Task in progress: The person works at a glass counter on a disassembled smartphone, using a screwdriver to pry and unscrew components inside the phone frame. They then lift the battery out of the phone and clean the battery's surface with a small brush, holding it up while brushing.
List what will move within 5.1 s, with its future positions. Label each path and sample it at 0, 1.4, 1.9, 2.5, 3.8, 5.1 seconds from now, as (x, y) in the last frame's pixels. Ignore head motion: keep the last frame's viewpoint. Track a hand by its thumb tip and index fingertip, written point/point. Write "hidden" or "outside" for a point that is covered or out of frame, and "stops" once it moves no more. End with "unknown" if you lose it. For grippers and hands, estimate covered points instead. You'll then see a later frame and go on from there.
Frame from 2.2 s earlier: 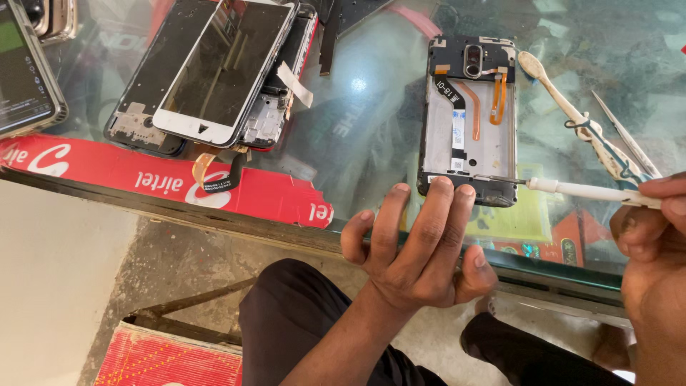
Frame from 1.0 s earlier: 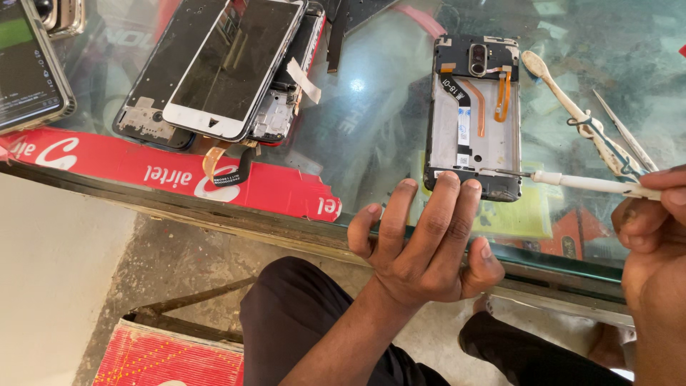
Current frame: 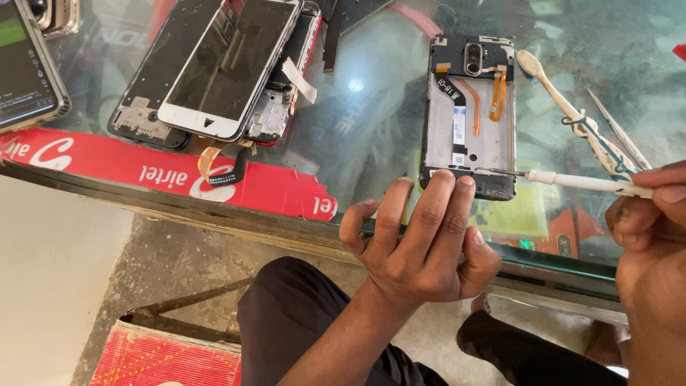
white precision screwdriver with black cap: (598, 184) (593, 188) (598, 185) (665, 65) (565, 91) (563, 94)
right hand: (670, 194)/(644, 208) (662, 204)/(642, 212) (673, 201)/(651, 213) (676, 120)/(637, 143) (587, 96)/(577, 66) (500, 152)/(656, 37)

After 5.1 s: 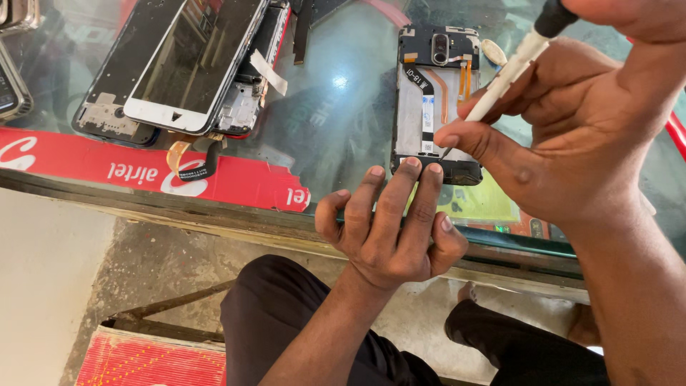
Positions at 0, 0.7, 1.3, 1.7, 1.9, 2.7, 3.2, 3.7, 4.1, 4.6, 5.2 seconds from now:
right hand: (458, 135)/(581, 15) (452, 136)/outside (451, 140)/(550, 4) (458, 136)/(565, 3) (464, 135)/(598, 1) (457, 135)/(576, 6) (454, 143)/outside (456, 139)/outside (459, 138)/outside (462, 141)/(578, 6) (464, 132)/outside

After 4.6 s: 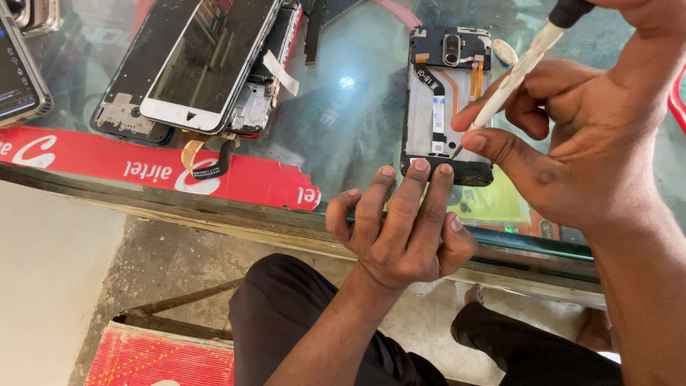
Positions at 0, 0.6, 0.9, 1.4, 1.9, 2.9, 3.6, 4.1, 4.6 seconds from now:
left hand: (450, 218)/(440, 169) (451, 217)/(441, 168) (450, 217)/(440, 169) (449, 213)/(426, 206) (448, 214)/(425, 216) stops
right hand: (474, 141)/(596, 6) (476, 131)/outside (476, 132)/(583, 1) (475, 138)/(596, 1) (472, 137)/outside (474, 132)/(576, 2) (491, 127)/outside (487, 130)/(576, 15) (476, 135)/(572, 14)

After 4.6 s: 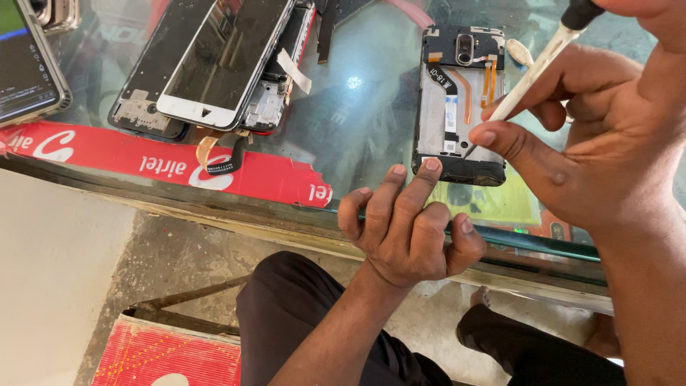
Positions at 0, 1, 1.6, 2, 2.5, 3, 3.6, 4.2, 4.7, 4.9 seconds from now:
right hand: (490, 134)/(593, 13) (489, 135)/(596, 19) (498, 136)/(601, 19) (491, 128)/outside (488, 136)/(587, 16) (487, 137)/(583, 16) (485, 137)/(590, 5) (489, 132)/(589, 14) (490, 138)/(592, 10) (484, 136)/(576, 12)

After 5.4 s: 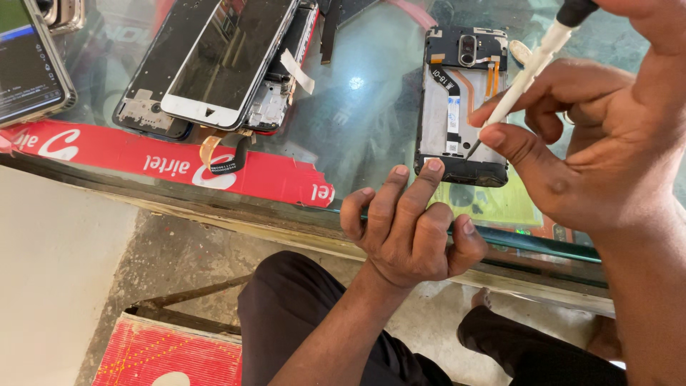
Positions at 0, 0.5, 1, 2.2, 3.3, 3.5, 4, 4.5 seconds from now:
white precision screwdriver with black cap: (525, 78) (524, 81) (529, 83) (539, 83) (547, 112) (539, 111) (546, 104) (538, 106)
right hand: (494, 139)/(592, 15) (490, 139)/(596, 10) (492, 134)/(610, 0) (496, 135)/(598, 16) (491, 162)/(629, 52) (494, 160)/(647, 27) (496, 155)/(660, 26) (506, 151)/(655, 29)

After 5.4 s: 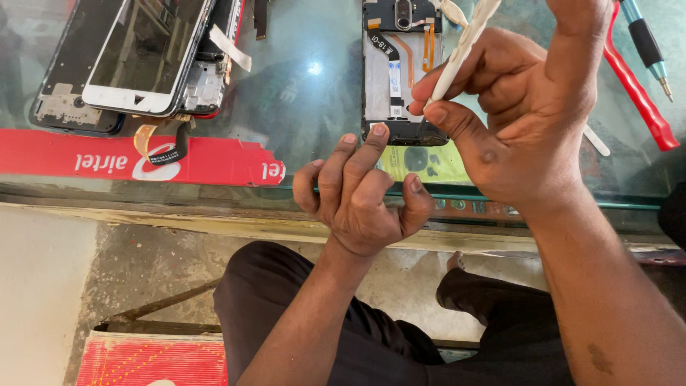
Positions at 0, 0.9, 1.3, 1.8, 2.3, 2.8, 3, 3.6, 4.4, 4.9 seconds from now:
white precision screwdriver with black cap: (459, 54) (448, 58) (448, 56) (443, 62) (444, 60) (442, 54) (448, 55) (449, 54) (445, 57) (444, 61)
left hand: (410, 170)/(384, 171) (404, 180)/(376, 129) (397, 191)/(380, 137) (394, 193)/(380, 139) (392, 194)/(378, 153) (397, 192)/(382, 154) stops
right hand: (428, 106)/outside (414, 100)/outside (417, 97)/outside (417, 102)/outside (418, 108)/outside (414, 106)/outside (407, 106)/outside (404, 106)/outside (408, 108)/outside (406, 117)/outside

